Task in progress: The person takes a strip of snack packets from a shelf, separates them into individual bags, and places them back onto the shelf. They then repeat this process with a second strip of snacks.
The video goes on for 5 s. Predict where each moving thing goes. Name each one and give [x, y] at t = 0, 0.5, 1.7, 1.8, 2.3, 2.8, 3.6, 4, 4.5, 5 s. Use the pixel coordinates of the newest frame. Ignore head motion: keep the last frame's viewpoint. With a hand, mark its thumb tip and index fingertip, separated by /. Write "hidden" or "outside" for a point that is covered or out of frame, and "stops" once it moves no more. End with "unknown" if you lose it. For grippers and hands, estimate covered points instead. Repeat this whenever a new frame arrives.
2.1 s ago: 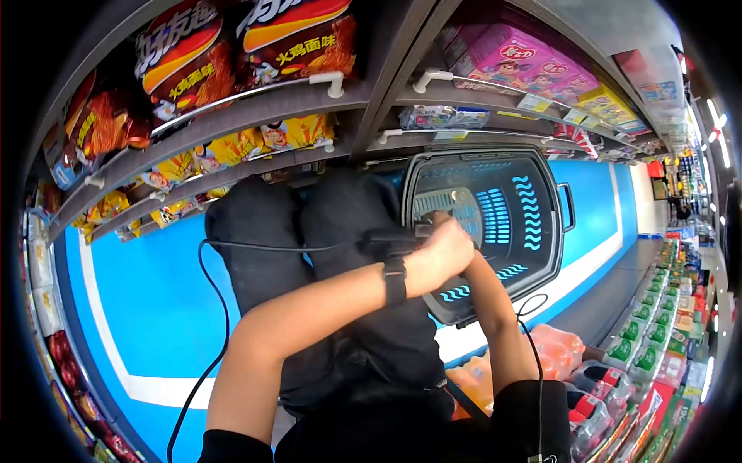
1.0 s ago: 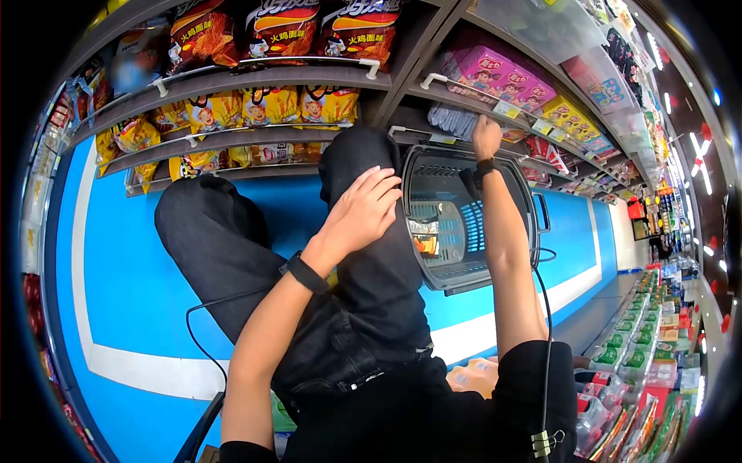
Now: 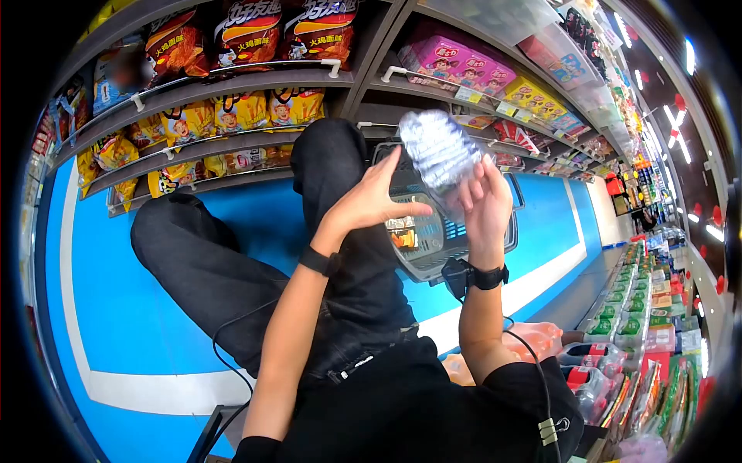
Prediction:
clear plastic bag of candy strips: [441, 156] [399, 148] [394, 209] [395, 208] [397, 212] [397, 216] [404, 217] [404, 217] [409, 216] [409, 223]
left hand: [426, 216]/[393, 152] [407, 196]/[352, 131] [384, 188]/[384, 186] [385, 193]/[385, 191] [387, 192]/[386, 191] [388, 191]/[391, 182] [398, 212]/[399, 211] [397, 210]/[397, 210] [397, 205]/[395, 202] [397, 224]/[398, 218]
right hand: [491, 160]/[481, 174] [452, 111]/[427, 134] [386, 211]/[391, 196] [386, 212]/[392, 205] [399, 218]/[405, 219] [407, 206]/[410, 218] [416, 214]/[412, 216] [418, 212]/[414, 215] [444, 206]/[439, 212] [433, 205]/[430, 213]

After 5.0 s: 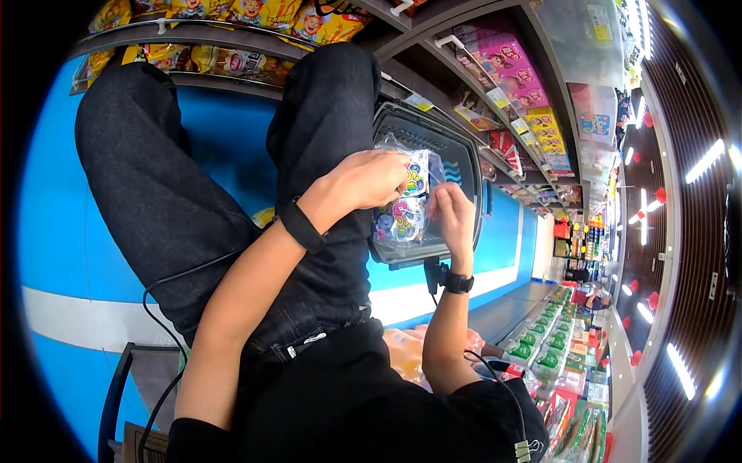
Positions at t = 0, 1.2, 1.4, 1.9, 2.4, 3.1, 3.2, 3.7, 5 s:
left hand: [397, 193]/[399, 187] [397, 188]/[385, 185] [400, 185]/[389, 182] [399, 189]/[388, 184] [397, 186]/[387, 180] [397, 189]/[384, 183] [396, 189]/[384, 184] [397, 189]/[384, 184] [386, 194]/[385, 191]
right hand: [440, 188]/[432, 195] [452, 184]/[446, 195] [427, 191]/[443, 199] [416, 203]/[420, 222] [440, 219]/[442, 234] [449, 207]/[455, 211] [441, 202]/[444, 197] [444, 185]/[439, 168] [365, 218]/[357, 213]

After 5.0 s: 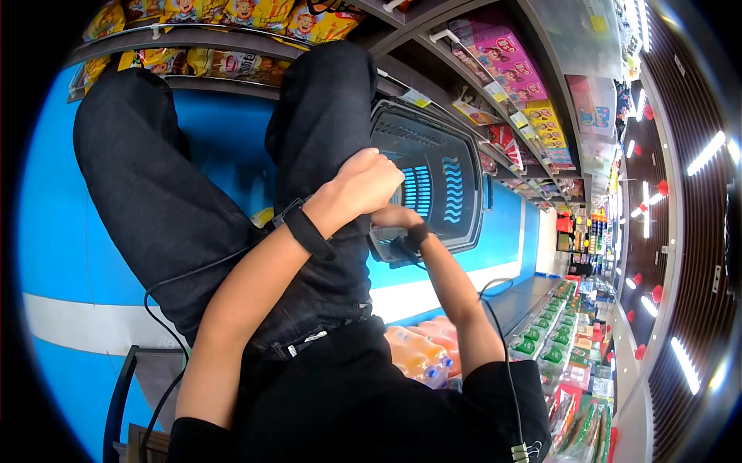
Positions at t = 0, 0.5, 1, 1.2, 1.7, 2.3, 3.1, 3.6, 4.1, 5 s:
strip of blueberry QQ candy packets: hidden hidden hidden hidden [440, 207] [531, 206] [507, 173] [464, 97] [468, 55] [413, 167]
left hand: [384, 191]/[383, 187] [386, 188]/[384, 186] [387, 188]/[385, 185] [388, 187]/[385, 185] [398, 198]/[409, 163] [408, 228]/[429, 185] [413, 194]/[444, 143] [375, 141]/[389, 96] [338, 97]/[338, 83] [400, 93]/[422, 80]
right hand: [365, 216]/[357, 211] [365, 206]/[366, 190] [379, 212]/[383, 204] [375, 207]/[377, 204] [474, 181]/[472, 188] [623, 206]/[658, 197] [672, 173]/[661, 149] [639, 81]/[635, 82] unknown

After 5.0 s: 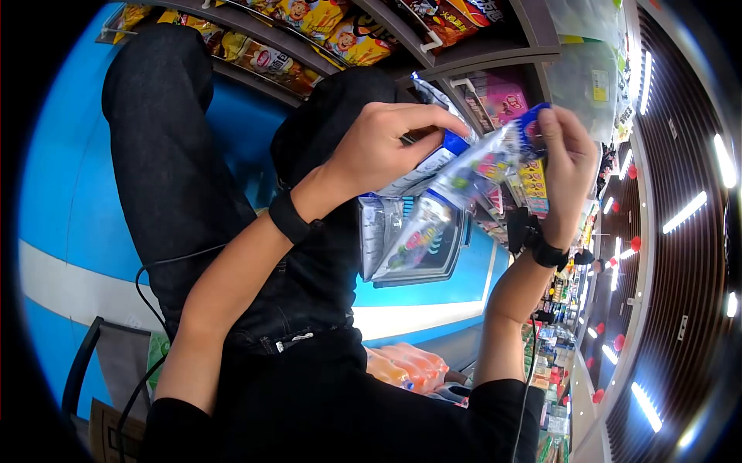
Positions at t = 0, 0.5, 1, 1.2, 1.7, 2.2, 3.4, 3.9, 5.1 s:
strip of blueberry QQ candy packets: [435, 197] [431, 200] [430, 188] [427, 180] [446, 160] [462, 151] [414, 128] [410, 128] [422, 157]
left hand: [439, 135]/[459, 130] [444, 180]/[456, 174] [436, 152]/[440, 142] [435, 154]/[430, 136] [434, 167]/[423, 136] [415, 200]/[425, 131] [409, 106]/[412, 66] [413, 108]/[416, 74] [424, 120]/[414, 118]
right hand: [543, 115]/[536, 109] [474, 142]/[467, 148] [486, 125]/[485, 125] [501, 117]/[500, 118] [554, 103]/[553, 101] [591, 105]/[585, 111] [475, 130]/[455, 139] [405, 157]/[417, 129] [427, 165]/[413, 152]

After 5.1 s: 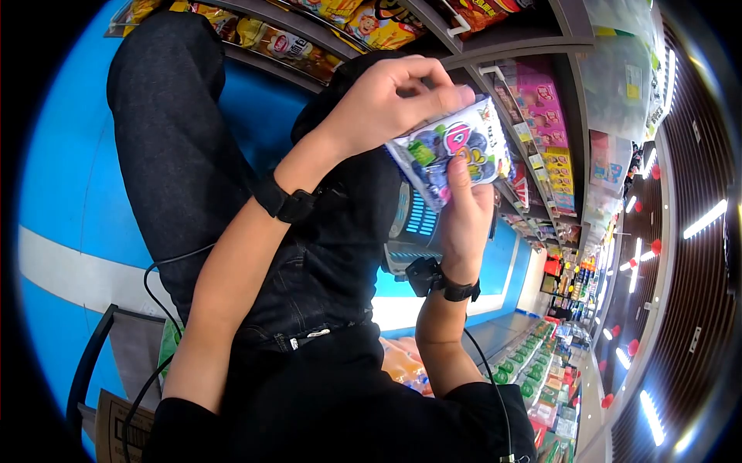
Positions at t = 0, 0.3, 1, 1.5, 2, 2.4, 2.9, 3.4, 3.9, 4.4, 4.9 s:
strip of blueberry QQ candy packets: [452, 148] [463, 142] [458, 140] [464, 134] [469, 129] [477, 132] [469, 147] [426, 118] [448, 133] [474, 129] [473, 142]
left hand: [456, 107]/[444, 105] [457, 157]/[455, 119] [436, 176]/[438, 151] [453, 161]/[455, 137] [456, 153]/[466, 126] [454, 164]/[462, 138] [447, 102]/[441, 105] [437, 74]/[395, 2] [449, 73]/[462, 49] [448, 132]/[441, 105] [459, 147]/[449, 86]
right hand: [458, 157]/[443, 142] [485, 153]/[453, 144] [500, 155]/[484, 137] [508, 156]/[494, 135] [512, 155]/[492, 138] [505, 154]/[509, 145] [471, 158]/[522, 138] [417, 180]/[453, 146] [450, 164]/[451, 150] [497, 160]/[475, 135] [460, 158]/[475, 136]

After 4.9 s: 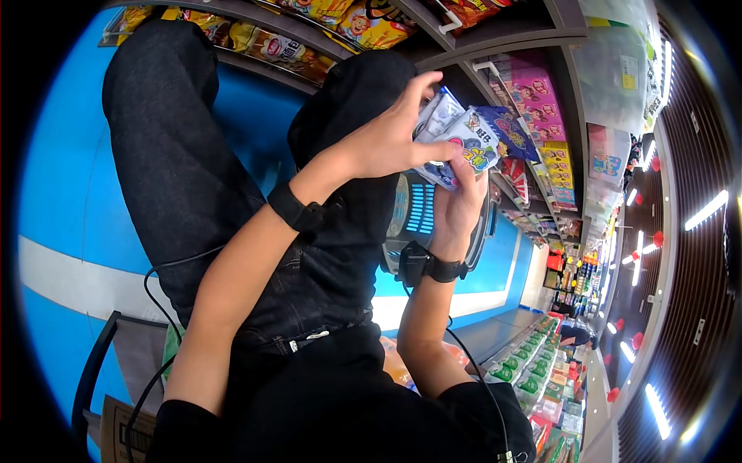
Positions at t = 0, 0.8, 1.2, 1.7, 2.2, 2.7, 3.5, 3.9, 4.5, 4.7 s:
strip of blueberry QQ candy packets: [466, 139] [440, 145] [454, 142] [460, 93] [437, 82] [434, 85] [427, 83] [430, 78] [431, 92] [431, 92]
left hand: [452, 145]/[440, 83] [433, 172]/[445, 94] [426, 165]/[430, 120] [410, 162]/[415, 147] [410, 160]/[414, 149] stops
right hand: [454, 155]/[469, 132] [408, 177]/[436, 139] [446, 154]/[457, 134] [445, 106]/[469, 97] [435, 78]/[445, 84] [429, 88]/[450, 92] [427, 69]/[435, 78] [438, 70]/[442, 77] [448, 104]/[441, 108] [439, 133]/[434, 144]

